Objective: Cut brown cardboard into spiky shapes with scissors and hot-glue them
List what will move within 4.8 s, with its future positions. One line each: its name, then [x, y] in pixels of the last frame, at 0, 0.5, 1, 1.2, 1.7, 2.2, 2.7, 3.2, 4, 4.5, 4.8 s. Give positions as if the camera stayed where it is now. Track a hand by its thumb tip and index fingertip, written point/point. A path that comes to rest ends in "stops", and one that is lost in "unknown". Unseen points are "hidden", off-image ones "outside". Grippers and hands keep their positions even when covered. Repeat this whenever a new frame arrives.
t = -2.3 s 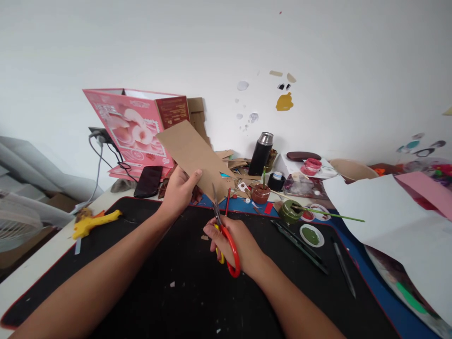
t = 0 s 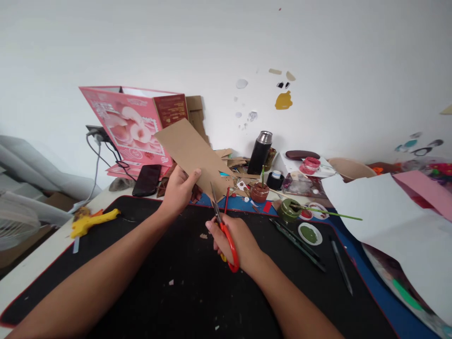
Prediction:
right hand: [206, 222]/[210, 231] [197, 229]/[206, 225] [196, 230]/[206, 224] [200, 226]/[206, 227] [204, 221]/[209, 228] [207, 220]/[211, 230] [208, 221]/[210, 231] [204, 223]/[209, 231] [197, 230]/[206, 227] [204, 222]/[208, 232] [205, 223]/[207, 230]

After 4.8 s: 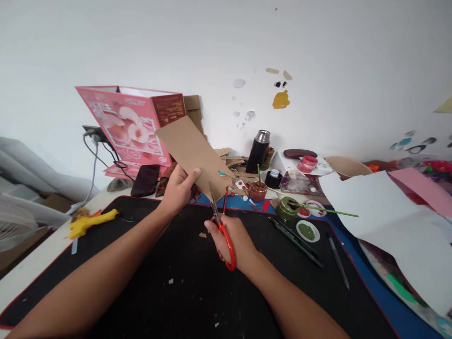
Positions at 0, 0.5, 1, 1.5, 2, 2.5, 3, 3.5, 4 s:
right hand: [204, 222]/[206, 230] [200, 225]/[205, 231] [188, 246]/[200, 223] [195, 226]/[200, 222] [184, 249]/[198, 220] [189, 237]/[200, 221] [186, 245]/[200, 219] [185, 252]/[199, 217] [188, 241]/[197, 220]

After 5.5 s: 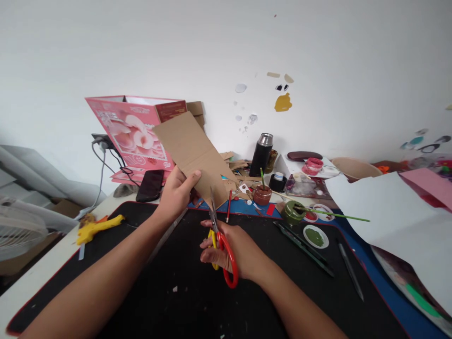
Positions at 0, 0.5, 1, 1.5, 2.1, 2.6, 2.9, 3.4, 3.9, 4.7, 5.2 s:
brown cardboard piece: [194, 156] [195, 157] [199, 160] [198, 163] [199, 164] stops
red and yellow scissors: [218, 234] [220, 234] [224, 230] stops
left hand: [204, 170]/[195, 173] [205, 171]/[196, 174] [210, 174]/[200, 177] stops
right hand: [190, 262]/[198, 224] [199, 235]/[203, 228] [207, 227]/[209, 231] [209, 223]/[212, 231] [210, 221]/[214, 235] [214, 221]/[218, 235] [214, 221]/[218, 235] [215, 223]/[219, 235] [215, 223]/[220, 235] [215, 225]/[217, 235] [214, 224]/[215, 235]

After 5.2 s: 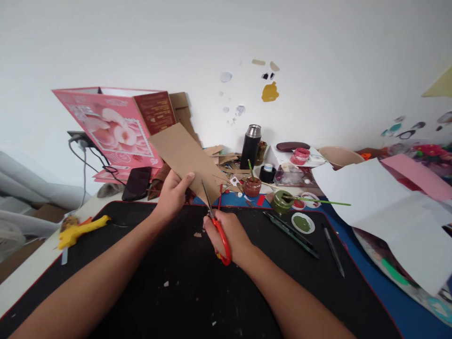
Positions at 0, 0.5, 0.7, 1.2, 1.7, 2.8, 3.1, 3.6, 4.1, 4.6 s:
brown cardboard piece: [187, 161] [143, 143] [157, 144] [200, 172] [213, 171] [204, 162] [205, 163] [164, 139] [182, 144] [192, 150]
red and yellow scissors: [214, 220] [209, 226] [219, 216] [228, 206] [231, 205] [230, 208] [230, 206] [205, 228] [206, 228] [209, 223]
left hand: [198, 171]/[189, 175] [156, 148]/[149, 154] [166, 151]/[159, 160] [197, 172]/[189, 184] [203, 181]/[192, 192] [196, 170]/[186, 178] [195, 170]/[186, 178] [161, 150]/[157, 158] [175, 155]/[167, 164] [185, 161]/[176, 171]
right hand: [204, 218]/[206, 229] [197, 226]/[198, 232] [205, 209]/[206, 219] [216, 196]/[216, 212] [215, 197]/[219, 208] [218, 195]/[213, 206] [215, 197]/[215, 207] [184, 237]/[192, 231] [186, 238]/[189, 222] [192, 225]/[194, 224]

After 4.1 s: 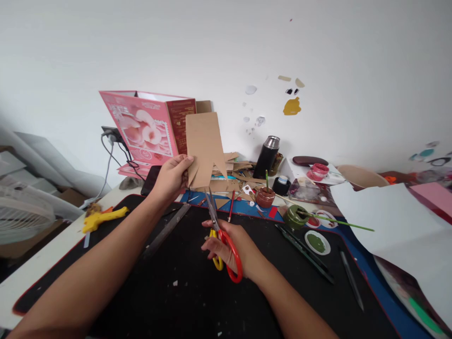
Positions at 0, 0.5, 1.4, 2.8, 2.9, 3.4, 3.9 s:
brown cardboard piece: [205, 148] [214, 155] [216, 156] stops
red and yellow scissors: [218, 233] [222, 228] [222, 228] [222, 227] [222, 227] [223, 227] [226, 226]
left hand: [197, 158]/[188, 166] [207, 165]/[196, 173] [209, 165]/[198, 174] stops
right hand: [201, 239]/[202, 224] [207, 227]/[206, 226] [207, 226]/[207, 226] [207, 227]/[208, 225] [207, 227]/[208, 225] [208, 226]/[208, 226] [213, 222]/[214, 230]

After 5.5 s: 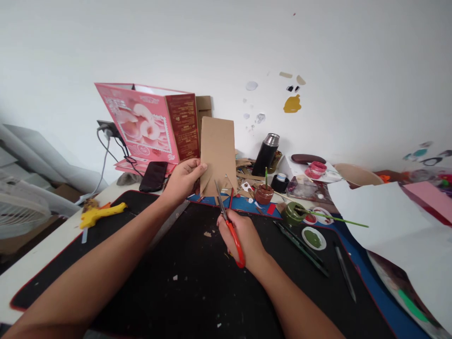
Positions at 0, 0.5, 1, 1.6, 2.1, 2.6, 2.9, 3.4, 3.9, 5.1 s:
brown cardboard piece: [218, 155] [206, 156] [205, 156] [209, 159] stops
red and yellow scissors: [227, 220] [223, 223] [221, 225] [223, 225] [225, 225] [225, 225] [224, 225] [224, 225] [221, 226] [219, 227]
left hand: [212, 165]/[202, 173] [203, 155]/[199, 160] [202, 155]/[199, 159] [205, 158]/[205, 160] stops
right hand: [219, 219]/[220, 228] [207, 225]/[211, 228] [205, 226]/[206, 225] [208, 222]/[210, 228] [208, 223]/[215, 233] [212, 221]/[220, 234] [212, 221]/[219, 234] [211, 222]/[217, 234] [198, 235]/[208, 227] [194, 247]/[206, 227]

